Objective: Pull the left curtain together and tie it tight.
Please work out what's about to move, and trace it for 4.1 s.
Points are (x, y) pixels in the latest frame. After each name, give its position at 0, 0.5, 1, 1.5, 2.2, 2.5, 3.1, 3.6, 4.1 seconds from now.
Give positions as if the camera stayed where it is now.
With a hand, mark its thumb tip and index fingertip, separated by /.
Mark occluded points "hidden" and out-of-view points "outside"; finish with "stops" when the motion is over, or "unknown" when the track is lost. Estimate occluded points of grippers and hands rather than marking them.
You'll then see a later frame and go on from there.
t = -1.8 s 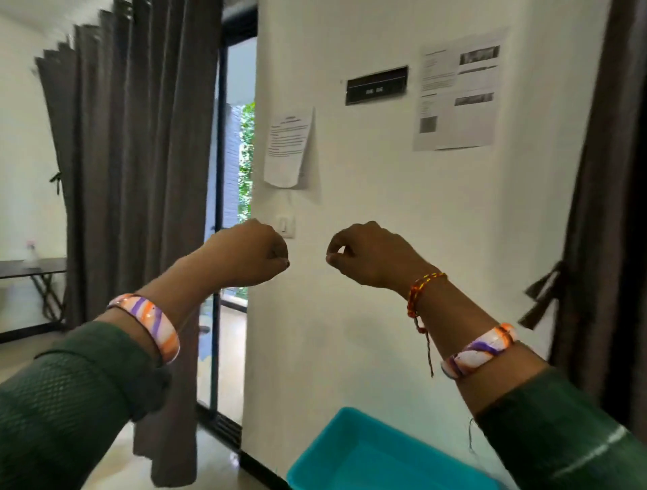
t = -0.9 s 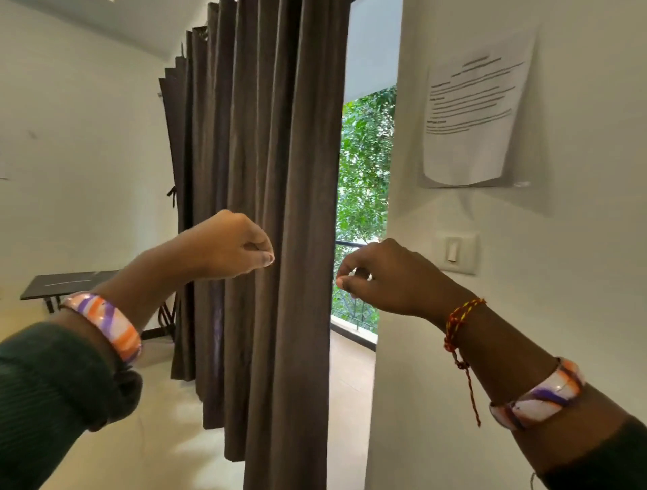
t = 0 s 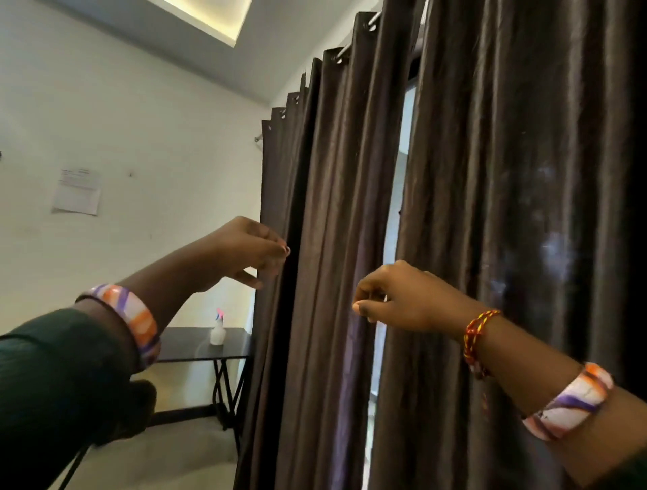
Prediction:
dark brown curtain: (271, 293) (271, 293) (271, 293) (271, 293) (287, 213) (275, 217) (255, 222) (252, 235) (273, 237)
left hand: (282, 251)/(284, 257) (241, 215)/(244, 218) (225, 210)/(227, 211) (256, 222)/(258, 220) (287, 224)/(291, 221) (267, 217)/(270, 214) (248, 217)/(250, 220) (240, 236)/(241, 236) (267, 240)/(267, 240)
right hand: (347, 302)/(351, 306) (265, 239)/(270, 243) (243, 227)/(245, 227) (264, 224)/(268, 211) (292, 228)/(296, 213) (265, 227)/(280, 213) (259, 225)/(260, 213) (255, 230)/(255, 218) (275, 240)/(275, 226)

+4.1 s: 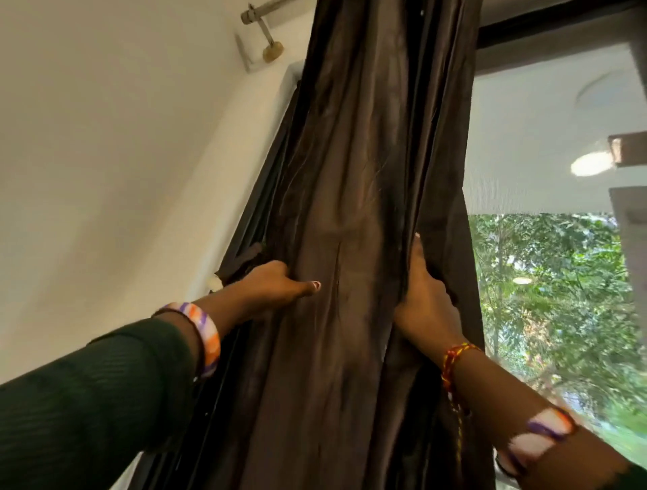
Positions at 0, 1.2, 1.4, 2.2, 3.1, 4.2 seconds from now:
dark brown curtain: (354, 273) outside outside (628, 270) (369, 279) outside
brown curtain tie strap: (239, 263) outside outside outside (342, 294) hidden
left hand: (321, 283)/(291, 280) outside outside (619, 312)/(587, 286) (367, 292)/(355, 285) outside/(425, 476)
right hand: (390, 292)/(422, 225) outside outside outside (360, 367)/(391, 312) outside

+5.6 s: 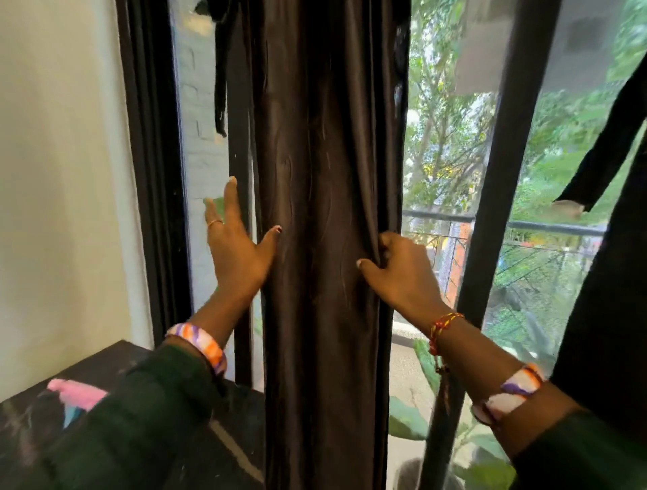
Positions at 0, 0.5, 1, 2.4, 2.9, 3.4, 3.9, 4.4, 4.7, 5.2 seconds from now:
dark brown curtain: (326, 242) (294, 245) (279, 268) (288, 318) (298, 312) (274, 292) (280, 288) (286, 293) (288, 293) (317, 261)
left hand: (277, 225)/(230, 178) (242, 258)/(248, 242) (230, 259)/(234, 281) (242, 292)/(241, 313) (265, 292)/(268, 315) (235, 284)/(228, 305) (258, 283)/(255, 297) (277, 277)/(271, 296) (268, 290)/(264, 282) (319, 308)/(317, 309)
right hand: (356, 259)/(369, 257) (256, 311)/(267, 246) (262, 299)/(263, 254) (286, 348)/(342, 270) (267, 400)/(281, 314) (266, 369)/(269, 304) (273, 347)/(287, 282) (267, 370)/(280, 305) (261, 422)/(266, 333) (250, 182)/(335, 132)

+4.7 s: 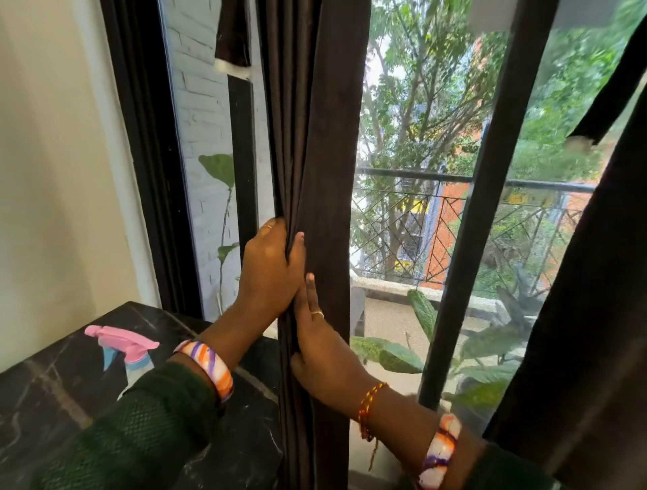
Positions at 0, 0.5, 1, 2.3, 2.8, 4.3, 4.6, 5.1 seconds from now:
dark brown curtain: (315, 232) (350, 199) (362, 109) outside outside outside outside outside
brown curtain tie strap: (233, 38) (233, 38) (233, 38) outside outside outside outside outside
left hand: (298, 230)/(292, 224) (349, 243)/(346, 245) (379, 13)/outside outside outside outside outside outside
right hand: (296, 348)/(298, 269) (294, 113)/(368, 64) (372, 120)/(362, 73) outside outside outside outside outside

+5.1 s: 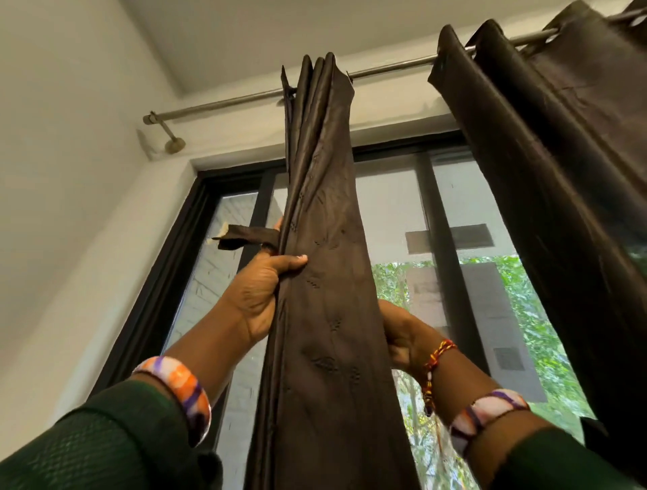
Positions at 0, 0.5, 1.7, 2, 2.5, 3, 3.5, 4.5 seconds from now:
dark brown curtain: (323, 288) (316, 289) (320, 288) (306, 316) (306, 316) (296, 301) (296, 301) (275, 276)
brown curtain tie strap: (248, 237) (239, 204) (370, 263) (364, 287) (358, 301) (306, 267) (320, 266) (297, 231)
left hand: (308, 257)/(306, 223) (286, 246)/(280, 206) (330, 251)/(328, 226) (240, 282)/(225, 297) (258, 326)/(259, 323) (293, 270)/(300, 261) (310, 263)/(310, 269) (297, 248)/(297, 238)
right hand: (332, 305)/(330, 333) (352, 291)/(341, 319) (379, 244)/(372, 251) (375, 268)/(367, 271) (366, 281)/(361, 288) (308, 247)/(303, 247) (300, 233)/(308, 243) (307, 210)/(300, 234)

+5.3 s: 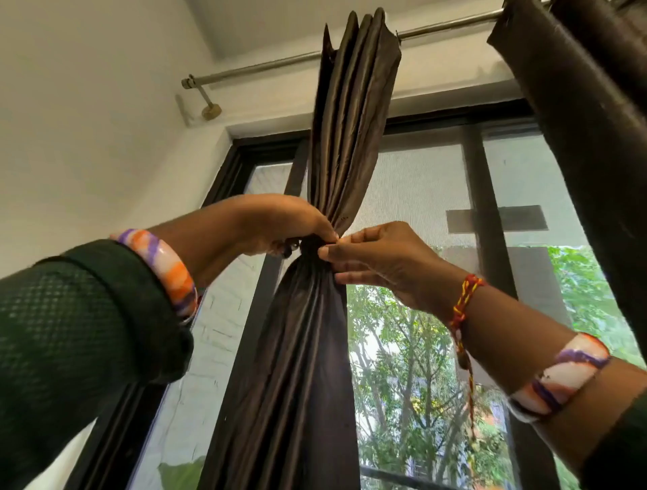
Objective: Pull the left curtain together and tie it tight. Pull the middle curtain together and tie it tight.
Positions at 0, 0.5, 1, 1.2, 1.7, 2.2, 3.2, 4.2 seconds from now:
dark brown curtain: (318, 273) (318, 273) (318, 273) (318, 273) outside outside outside (483, 168)
brown curtain tie strap: (316, 247) (338, 239) (334, 254) (356, 283) stops
left hand: (335, 234)/(328, 244) (322, 240)/(333, 237) (310, 245)/(310, 249) (340, 290)/(328, 313) outside outside outside outside
right hand: (321, 254)/(328, 248) (342, 255)/(351, 261) (365, 277)/(367, 285) (366, 325)/(369, 339) outside outside outside outside

